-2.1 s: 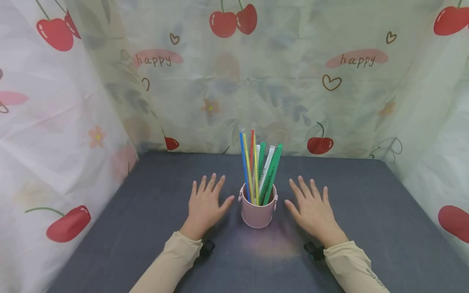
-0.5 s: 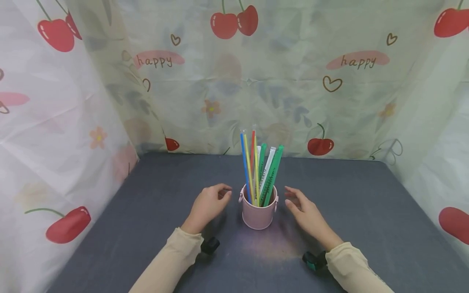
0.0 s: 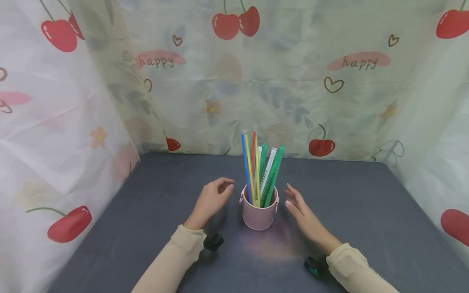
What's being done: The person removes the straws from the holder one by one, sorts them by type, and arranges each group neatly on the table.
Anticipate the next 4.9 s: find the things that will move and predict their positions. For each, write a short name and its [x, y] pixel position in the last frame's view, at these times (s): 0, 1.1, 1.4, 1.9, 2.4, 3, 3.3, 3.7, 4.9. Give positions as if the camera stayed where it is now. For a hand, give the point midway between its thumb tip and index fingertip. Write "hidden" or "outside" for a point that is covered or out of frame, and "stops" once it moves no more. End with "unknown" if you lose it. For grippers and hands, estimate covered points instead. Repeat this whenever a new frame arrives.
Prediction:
left hand: [234, 183] [243, 173] [244, 172] [246, 174] [247, 175] [247, 177] [248, 178] [247, 178] [243, 165]
right hand: [284, 190] [271, 202] [269, 203] [266, 206] [265, 209] [267, 213] stops

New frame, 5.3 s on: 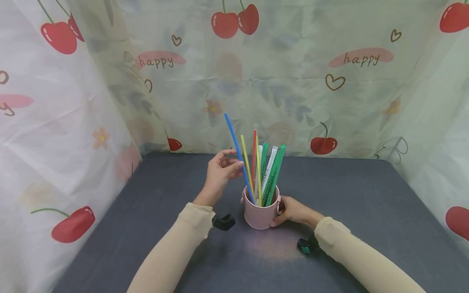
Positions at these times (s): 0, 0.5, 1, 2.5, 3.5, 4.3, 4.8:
blue wrapped straw: [240, 159] [233, 151] [228, 150] [231, 189] [230, 197] stops
left hand: [241, 157] [232, 146] [228, 144] [231, 181] [230, 189] stops

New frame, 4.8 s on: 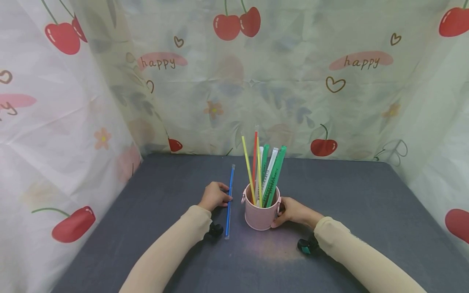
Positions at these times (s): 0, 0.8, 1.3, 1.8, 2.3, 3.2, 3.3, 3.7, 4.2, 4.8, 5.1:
left hand: [231, 193] [231, 193] [231, 193] [231, 193] [231, 193] [230, 186] [231, 184] [234, 174] [241, 170] [244, 168] [245, 169]

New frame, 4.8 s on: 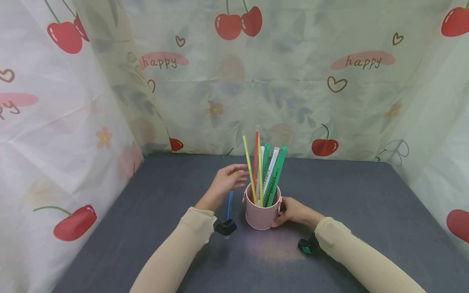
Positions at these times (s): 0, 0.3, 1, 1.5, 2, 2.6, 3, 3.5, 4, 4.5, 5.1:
left hand: [245, 168] [246, 168] [253, 172] [254, 171] [250, 167] [249, 166] [253, 169] [255, 171] [256, 173] [255, 171] [253, 166]

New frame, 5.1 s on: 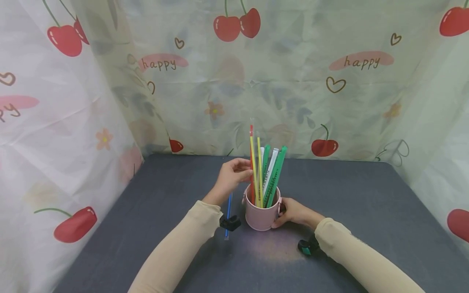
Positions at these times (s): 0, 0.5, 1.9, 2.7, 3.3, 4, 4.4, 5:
red wrapped straw: [252, 164] [250, 161] [239, 154] [225, 148] [222, 158] [223, 182] [223, 191] [222, 196]
left hand: [252, 167] [251, 163] [239, 151] [224, 141] [221, 148] [223, 168] [223, 176] [223, 182]

